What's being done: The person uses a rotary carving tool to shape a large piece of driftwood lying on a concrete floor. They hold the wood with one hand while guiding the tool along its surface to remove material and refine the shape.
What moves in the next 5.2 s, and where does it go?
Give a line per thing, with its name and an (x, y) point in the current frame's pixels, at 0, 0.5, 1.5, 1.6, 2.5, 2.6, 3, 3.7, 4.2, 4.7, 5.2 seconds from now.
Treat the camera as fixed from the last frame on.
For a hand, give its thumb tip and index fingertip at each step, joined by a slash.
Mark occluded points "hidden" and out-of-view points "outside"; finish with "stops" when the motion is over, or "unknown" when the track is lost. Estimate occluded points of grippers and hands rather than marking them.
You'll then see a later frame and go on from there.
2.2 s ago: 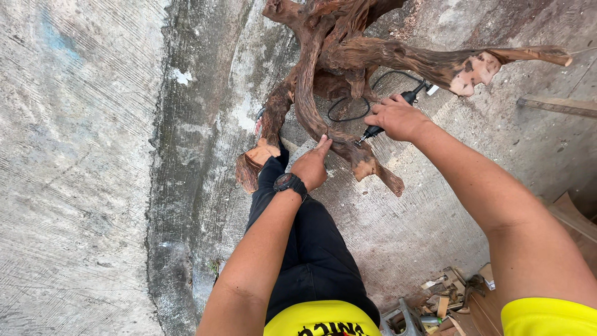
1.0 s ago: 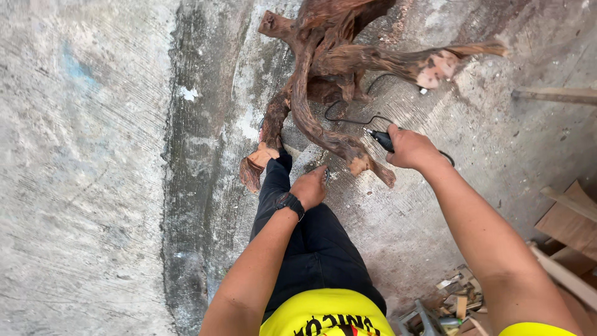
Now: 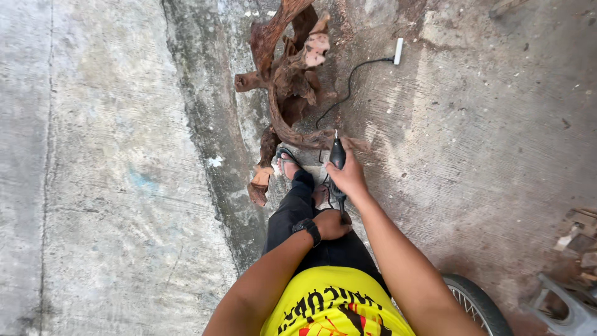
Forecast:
black corded rotary carving tool: (339, 172) (340, 168) (347, 158) (346, 157) (345, 155) (346, 155) (342, 153) (339, 150) (341, 151) (342, 152) (335, 158)
left hand: (353, 226)/(352, 223) (360, 225)/(359, 223) (352, 226)/(362, 219) (353, 226)/(363, 218) (356, 223)/(365, 219) (355, 222)/(364, 218) (354, 217)/(362, 214) (350, 215)/(359, 213) (353, 213)/(362, 210) (351, 212)/(360, 209) (341, 214)/(349, 216)
right hand: (327, 163)/(340, 151) (322, 167)/(339, 148) (333, 159)/(348, 143) (332, 160)/(347, 143) (336, 159)/(348, 139) (335, 158)/(347, 140) (333, 157)/(342, 139) (330, 155)/(342, 135) (332, 154)/(343, 135) (329, 156)/(342, 136) (322, 159)/(338, 142)

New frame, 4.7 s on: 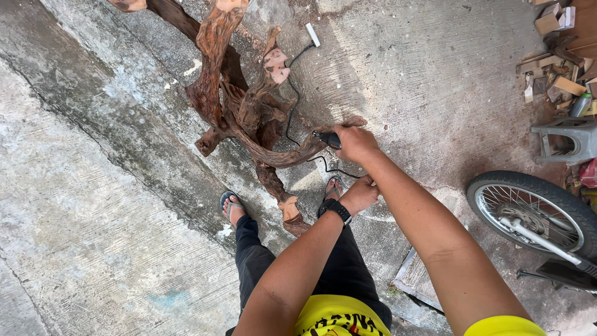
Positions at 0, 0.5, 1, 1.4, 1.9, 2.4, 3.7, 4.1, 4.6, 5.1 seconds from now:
black corded rotary carving tool: (345, 144) (344, 153) (340, 162) (335, 169) (333, 171) (332, 173) (318, 166) (328, 132) (316, 129) (314, 119)
left hand: (384, 187)/(389, 180) (381, 194)/(389, 191) (365, 210)/(374, 204) (359, 217)/(363, 210) (356, 220)/(358, 213) (354, 224)/(354, 216) (335, 208)/(341, 197) (315, 132)/(323, 136) (311, 117)/(311, 125) (315, 104)/(310, 116)
right hand: (338, 154)/(334, 131) (334, 161)/(336, 138) (329, 171)/(338, 154) (323, 176)/(336, 161) (322, 178)/(334, 164) (321, 179)/(334, 164) (308, 180)/(305, 148) (320, 146)/(316, 114) (313, 142)/(306, 113) (310, 130)/(303, 102)

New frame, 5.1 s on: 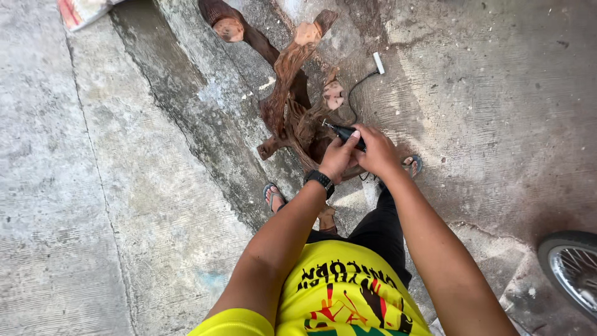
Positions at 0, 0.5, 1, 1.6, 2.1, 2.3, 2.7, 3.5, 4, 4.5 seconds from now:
black corded rotary carving tool: (360, 143) (357, 143) (357, 139) (358, 139) (366, 136) stops
left hand: (362, 130)/(358, 140) (360, 130)/(354, 140) (362, 128)/(357, 137) (362, 127)/(357, 135) (365, 126)/(364, 133) (365, 126)/(365, 133) (367, 127)/(366, 134) (367, 126)/(367, 135) (372, 121)/(371, 130) (371, 127)/(368, 135)
right hand: (355, 152)/(353, 127) (351, 149)/(350, 125) (352, 147)/(351, 121) (353, 146)/(350, 121) (361, 145)/(357, 117) (363, 146)/(359, 117) (365, 145)/(360, 116) (364, 145)/(361, 116) (365, 141)/(364, 112) (364, 146)/(361, 118)

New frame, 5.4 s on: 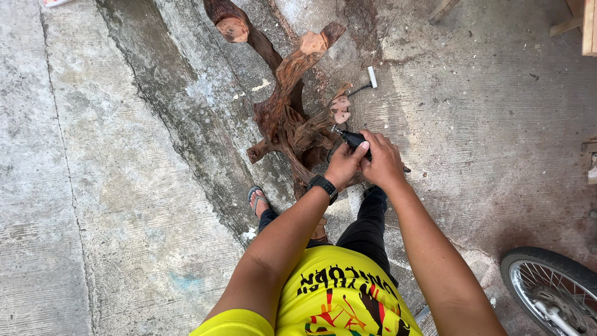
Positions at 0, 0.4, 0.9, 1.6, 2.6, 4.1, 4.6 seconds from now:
black corded rotary carving tool: (367, 149) (365, 149) (360, 150) (354, 152) stops
left hand: (371, 139)/(366, 145) (370, 140)/(365, 145) (366, 139)/(361, 147) (360, 142)/(354, 148) (360, 145)/(352, 146) (363, 145)/(359, 148) (360, 146)/(358, 152)
right hand: (362, 158)/(361, 131) (360, 156)/(358, 131) (355, 157)/(354, 132) (349, 159)/(348, 136) (348, 156)/(344, 137) (349, 158)/(350, 138) (345, 159)/(350, 140)

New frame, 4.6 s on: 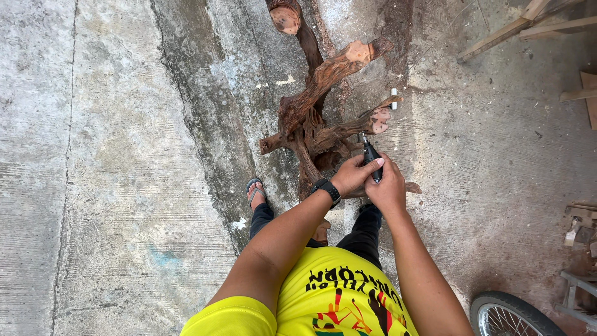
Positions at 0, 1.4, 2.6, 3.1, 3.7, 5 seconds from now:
black corded rotary carving tool: (376, 166) (375, 167) (366, 165) (365, 165) (362, 165) (372, 163)
left hand: (386, 161)/(381, 166) (384, 162)/(377, 166) (376, 162)/(368, 165) (374, 162)/(367, 166) (373, 162)/(364, 164) (381, 154)/(372, 164)
right hand: (370, 170)/(378, 153) (370, 169)/(378, 154) (353, 168)/(368, 154) (352, 168)/(366, 156) (350, 168)/(361, 156) (363, 165)/(375, 152)

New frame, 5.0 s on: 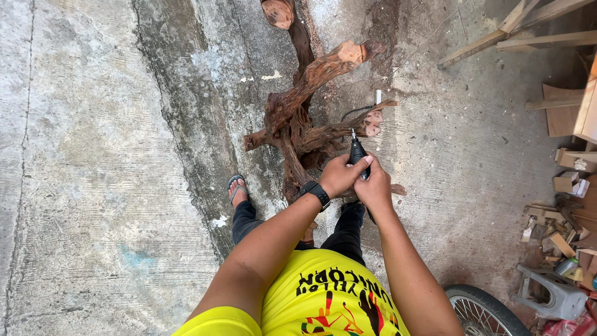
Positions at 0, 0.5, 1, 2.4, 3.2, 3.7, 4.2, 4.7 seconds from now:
black corded rotary carving tool: (362, 166) (367, 165) (370, 164) (369, 166) (376, 167) (375, 167) (378, 168) (371, 168)
left hand: (372, 158)/(362, 166) (378, 158)/(365, 169) (378, 154)/(368, 168) (379, 156)/(367, 168) (386, 157)/(371, 169) (384, 158)/(371, 171) (387, 159)/(373, 172) (379, 159)/(367, 173)
right hand: (353, 167)/(365, 154) (359, 167)/(367, 160) (370, 165)/(369, 164) (368, 168)/(368, 160) (371, 167)/(376, 155) (376, 165)/(375, 154) (376, 166)/(376, 153) (367, 169)/(371, 156)

